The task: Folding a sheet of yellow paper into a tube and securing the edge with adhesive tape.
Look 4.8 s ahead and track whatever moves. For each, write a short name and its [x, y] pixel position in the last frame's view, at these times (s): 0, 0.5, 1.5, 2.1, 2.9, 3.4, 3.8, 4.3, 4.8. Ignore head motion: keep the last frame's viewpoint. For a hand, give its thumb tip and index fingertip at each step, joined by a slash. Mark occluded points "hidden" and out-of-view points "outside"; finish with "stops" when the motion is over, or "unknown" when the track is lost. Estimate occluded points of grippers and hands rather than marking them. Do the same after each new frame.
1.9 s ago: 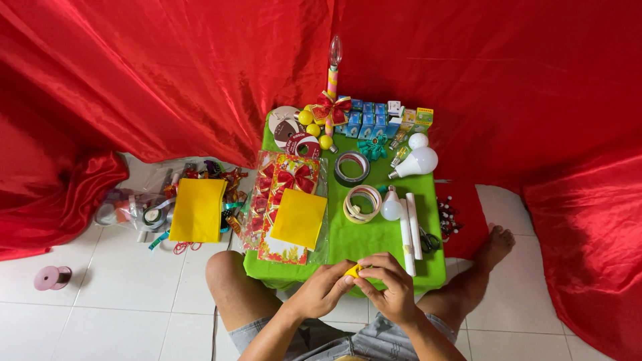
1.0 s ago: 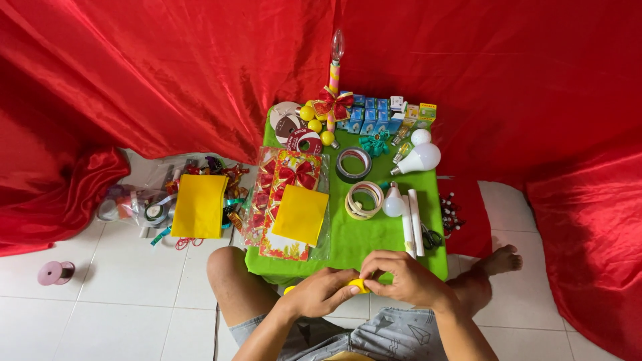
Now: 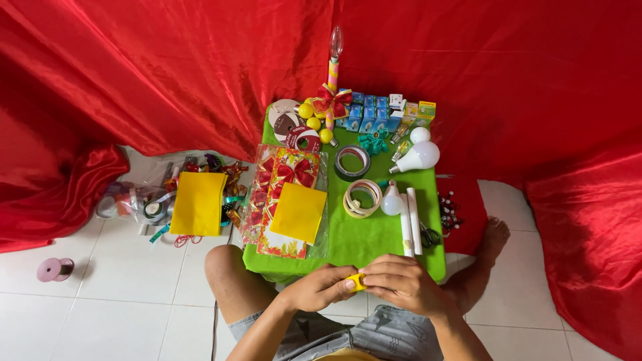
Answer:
yellow paper tube: [351, 283] [352, 282] [351, 270] [328, 260] [345, 244] [345, 243] [344, 237] stops
left hand: [354, 282]/[353, 293] [353, 281]/[354, 293] [352, 275]/[355, 277] [306, 227]/[327, 223] [343, 243]/[350, 234] [345, 247]/[351, 242] [345, 244]/[350, 237] stops
right hand: [368, 291]/[362, 280] [369, 289]/[364, 282] [356, 282]/[357, 270] [334, 292]/[331, 269] [366, 221]/[363, 217] [403, 106]/[403, 99] [390, 107]/[384, 96] [380, 118]/[384, 101] [383, 124]/[382, 110]

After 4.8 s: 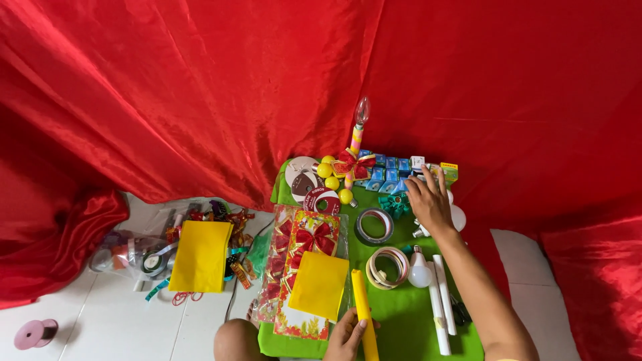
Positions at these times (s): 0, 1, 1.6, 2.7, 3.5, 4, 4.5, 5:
yellow paper tube: [364, 316] [359, 342] outside stops
blue light bulb box: [401, 183] [404, 323] [374, 356] [366, 356] [369, 359] outside [358, 357] [358, 353]
left hand: [365, 322]/[370, 315] [362, 327]/[339, 300] outside/[376, 359] outside/[372, 360] outside outside/[374, 358] outside/[363, 354] outside/[365, 348]
right hand: [408, 192]/[407, 179] [427, 349]/[433, 331] outside/[388, 350] outside/[378, 358] outside/[377, 352] outside outside [390, 356]/[379, 347]

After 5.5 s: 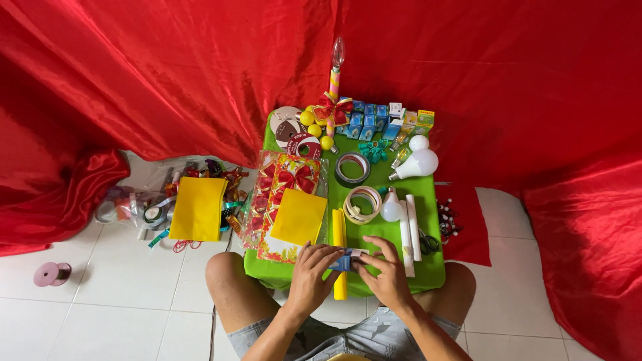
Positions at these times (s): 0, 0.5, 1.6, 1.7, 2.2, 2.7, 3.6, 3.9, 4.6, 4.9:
yellow paper tube: [339, 249] [339, 249] [342, 255] [342, 254] [335, 260] [322, 268] [330, 261] [332, 250] [325, 250] [314, 255]
blue light bulb box: [342, 262] [365, 261] [370, 242] stops
clear candle-shaped light bulb: hidden hidden [423, 236] [418, 235] [403, 235] [366, 244] [381, 233] [424, 229] hidden hidden
left hand: [340, 272]/[343, 252] [362, 273]/[369, 252] [349, 247]/[325, 223] [344, 248]/[326, 224] [337, 269]/[336, 256] [328, 277]/[325, 260] [332, 273]/[328, 255] [332, 266]/[326, 248] [340, 259]/[320, 229] [326, 261]/[318, 241]
right hand: [355, 267]/[356, 258] [371, 267]/[373, 253] [448, 246]/[445, 237] [443, 244]/[439, 236] [424, 241]/[424, 230] [384, 247]/[383, 230] [405, 230]/[401, 217] [444, 222]/[439, 216] [389, 190]/[385, 181] [391, 190]/[384, 191]

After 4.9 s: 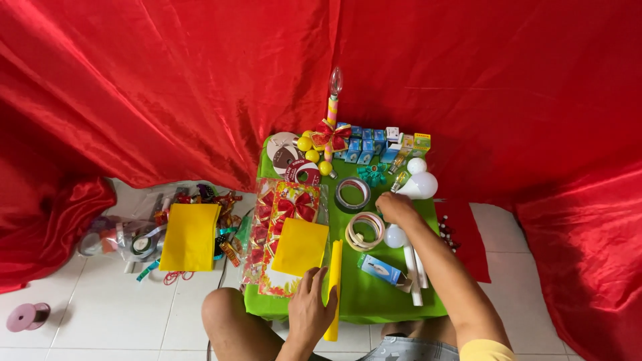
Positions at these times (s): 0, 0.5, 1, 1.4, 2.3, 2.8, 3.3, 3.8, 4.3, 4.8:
small green bulb socket with wires: [382, 215] [380, 217] [345, 305] [344, 303] [352, 315] [348, 313] [358, 274] [391, 199] hidden hidden
left hand: [333, 289]/[324, 268] [329, 298]/[324, 281] [347, 308]/[347, 296] [343, 310]/[340, 297] [344, 310]/[350, 314] [340, 305]/[347, 316] [358, 284]/[354, 273] [344, 289]/[343, 274] [323, 301]/[326, 293] [322, 302]/[326, 293]
right hand: [391, 211]/[384, 212] [383, 221]/[379, 213] [357, 320]/[350, 303] [376, 296]/[373, 278] [377, 304]/[366, 269] [375, 298]/[368, 274] [359, 283]/[364, 271] [389, 205]/[388, 194] [374, 203]/[375, 192] [378, 207]/[378, 191]

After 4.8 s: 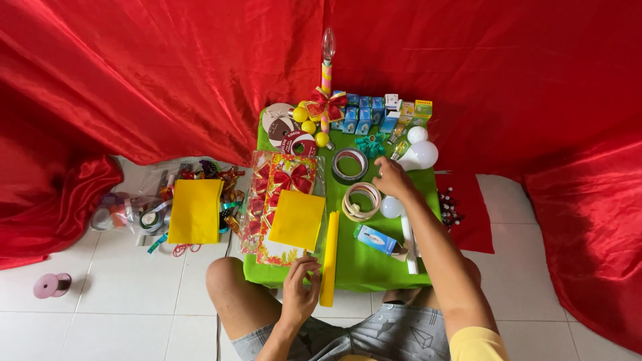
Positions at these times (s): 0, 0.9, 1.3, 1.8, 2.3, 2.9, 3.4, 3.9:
yellow paper tube: [330, 259] [330, 259] [327, 256] [345, 275] [351, 275] [356, 272] [333, 254] [332, 254]
left hand: [317, 275]/[321, 267] [326, 270]/[320, 256] [332, 264]/[317, 244] [344, 285]/[348, 268] [346, 289]/[351, 268] [359, 277]/[352, 255] [303, 239]/[293, 229] [320, 249]/[308, 227]
right hand: [377, 181]/[377, 164] [389, 176]/[391, 165] [382, 243]/[379, 236] [361, 259]/[352, 247] [356, 271]/[352, 251] [356, 284]/[354, 265] [355, 283]/[350, 261] [357, 277]/[351, 259]

